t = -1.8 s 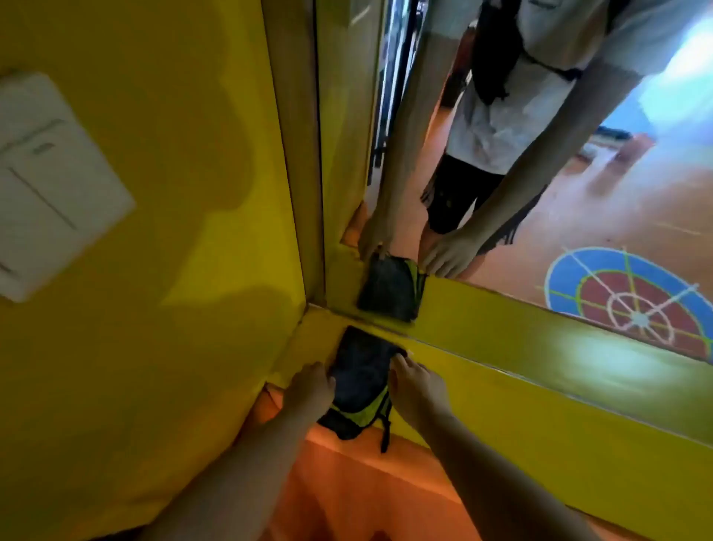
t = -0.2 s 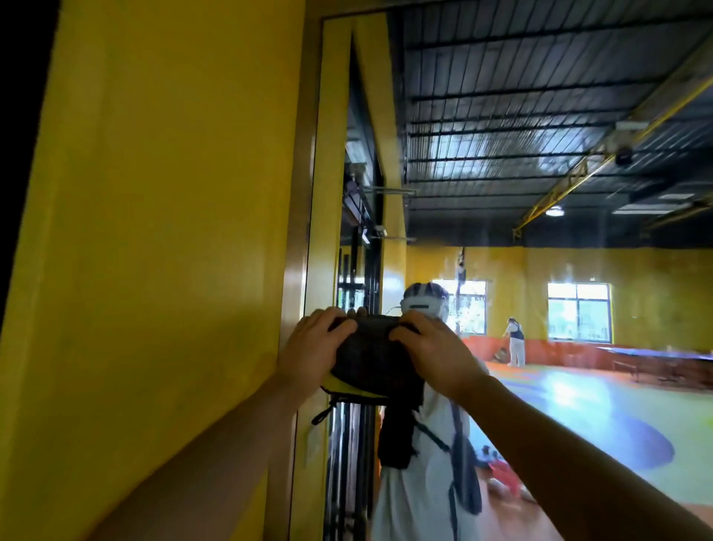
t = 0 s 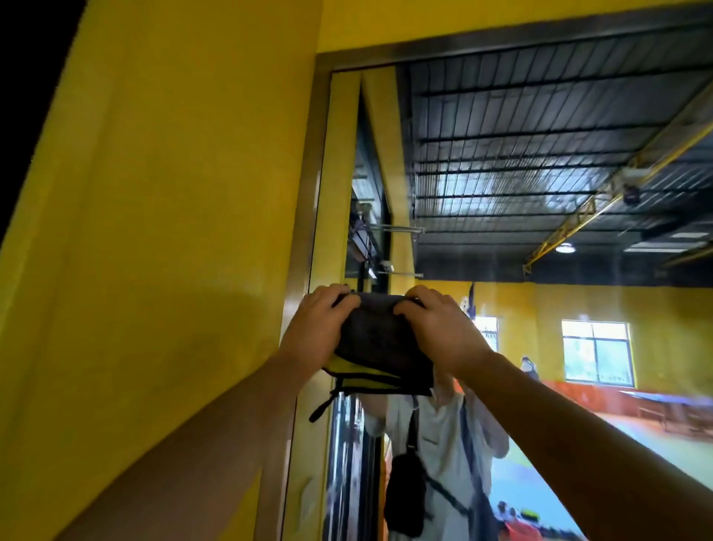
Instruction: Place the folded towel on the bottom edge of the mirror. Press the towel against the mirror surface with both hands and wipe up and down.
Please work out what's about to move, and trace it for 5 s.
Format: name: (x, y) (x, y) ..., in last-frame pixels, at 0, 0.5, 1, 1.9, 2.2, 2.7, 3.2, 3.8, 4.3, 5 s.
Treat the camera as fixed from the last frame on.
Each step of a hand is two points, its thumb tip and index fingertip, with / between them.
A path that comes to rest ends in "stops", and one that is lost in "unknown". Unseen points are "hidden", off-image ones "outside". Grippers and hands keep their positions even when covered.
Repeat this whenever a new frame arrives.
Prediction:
folded gray and yellow towel: (377, 341) (361, 271) (353, 270) (345, 360) (342, 412) (333, 523) outside outside outside outside
left hand: (338, 326)/(352, 304) (325, 253)/(340, 239) (344, 254)/(342, 230) (343, 350)/(340, 321) (338, 403)/(334, 372) (333, 517)/(328, 478) outside outside outside outside
right hand: (413, 332)/(397, 309) (385, 253)/(376, 238) (360, 262)/(361, 235) (351, 360)/(359, 325) (348, 414)/(355, 378) (340, 535)/(343, 493) outside outside outside outside

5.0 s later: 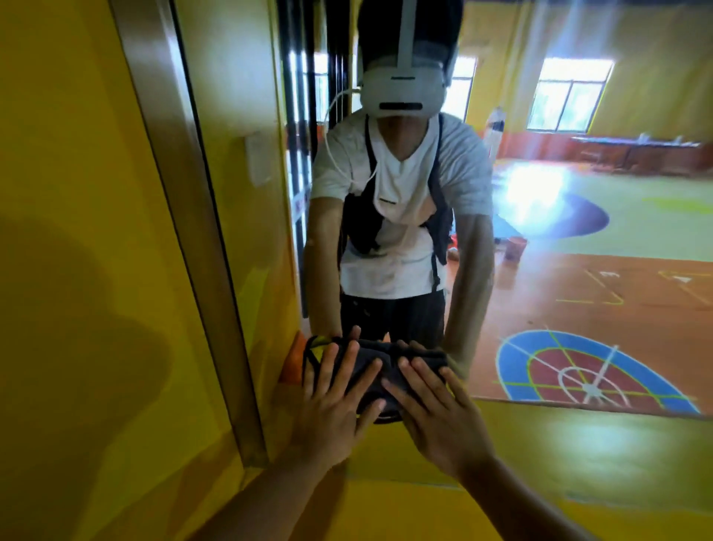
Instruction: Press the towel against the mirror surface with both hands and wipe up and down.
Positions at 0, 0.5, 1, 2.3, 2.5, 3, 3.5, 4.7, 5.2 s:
folded gray and yellow towel: (377, 382) (388, 199) outside hidden hidden outside outside (482, 290) (445, 404)
left hand: (378, 397)/(371, 352) (393, 212)/(385, 141) outside unknown
right hand: (407, 405)/(392, 369) (410, 232)/(408, 177) outside unknown

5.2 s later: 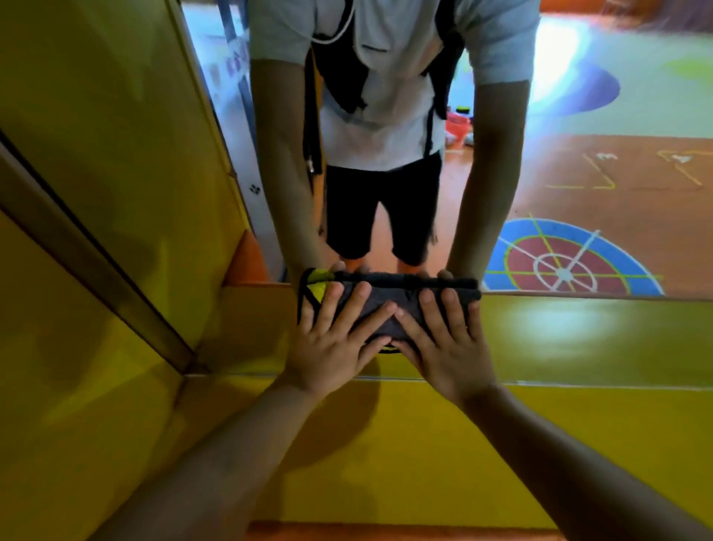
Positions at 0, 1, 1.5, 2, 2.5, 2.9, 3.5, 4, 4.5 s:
folded gray and yellow towel: (388, 312) (442, 360) (533, 235) outside hidden hidden hidden hidden hidden
left hand: (390, 337)/(390, 297) (443, 382)/(446, 349) (535, 260)/(554, 180) unknown
right hand: (392, 340)/(399, 303) (485, 378)/(460, 357) (547, 266)/(564, 202) unknown

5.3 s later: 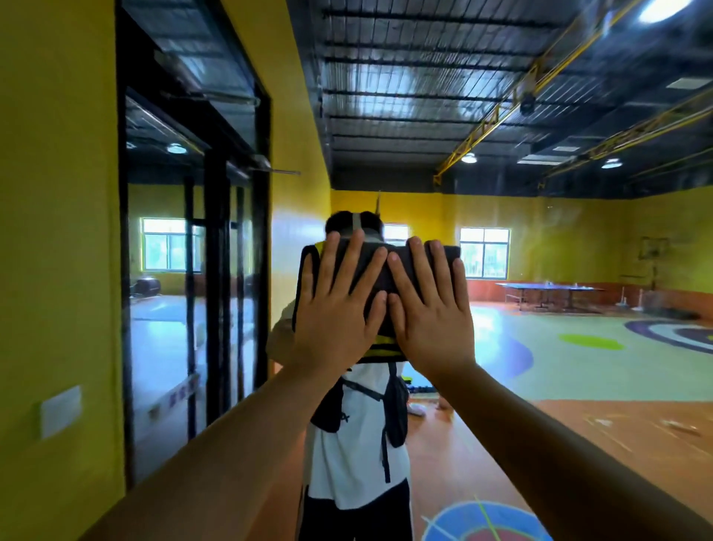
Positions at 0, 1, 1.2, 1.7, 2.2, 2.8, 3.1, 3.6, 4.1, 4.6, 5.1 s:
folded gray and yellow towel: (379, 301) outside outside outside outside outside (466, 497) (483, 316) (505, 143) (503, 108) (550, 110)
left hand: (379, 290)/(376, 248) outside/(371, 530) outside outside outside outside (475, 507)/(465, 453) (494, 311)/(479, 267) (513, 130)/(506, 85) (503, 58)/(499, 17) (564, 70)/(558, 24)
right hand: (397, 291)/(401, 252) outside/(385, 528) outside outside outside outside (487, 513)/(479, 469) (508, 321)/(501, 279) (526, 145)/(513, 114) (526, 58)/(538, 20) (581, 76)/(584, 31)

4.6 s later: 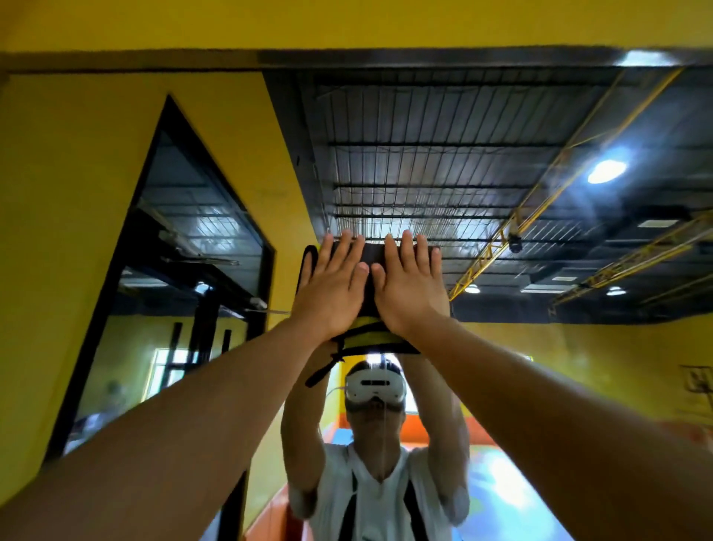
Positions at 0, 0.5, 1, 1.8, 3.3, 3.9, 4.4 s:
folded gray and yellow towel: (372, 298) (416, 298) (472, 319) (487, 455) outside outside outside
left hand: (360, 262)/(358, 232) (415, 269)/(406, 235) (469, 297)/(458, 260) (476, 431)/(469, 385) outside unknown
right hand: (378, 262)/(390, 232) (431, 273)/(431, 239) (489, 302)/(486, 264) (503, 438)/(500, 388) outside unknown

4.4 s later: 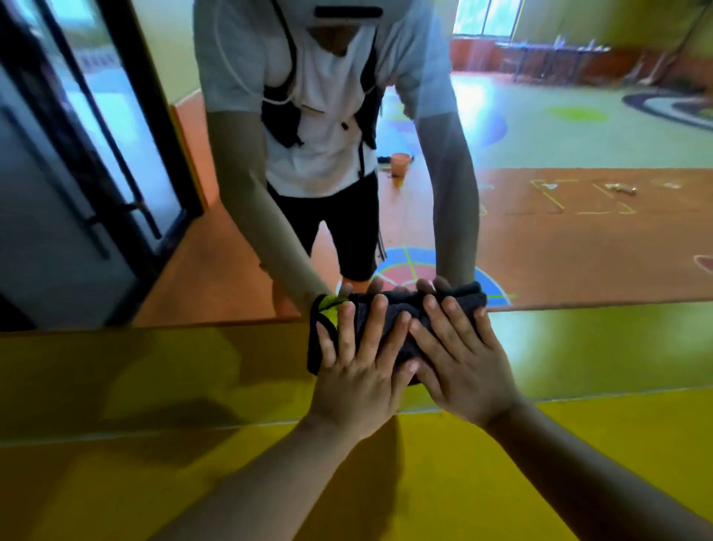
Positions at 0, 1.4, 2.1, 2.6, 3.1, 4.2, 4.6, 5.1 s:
folded gray and yellow towel: (397, 336) hidden hidden hidden hidden outside (620, 124) (519, 302)

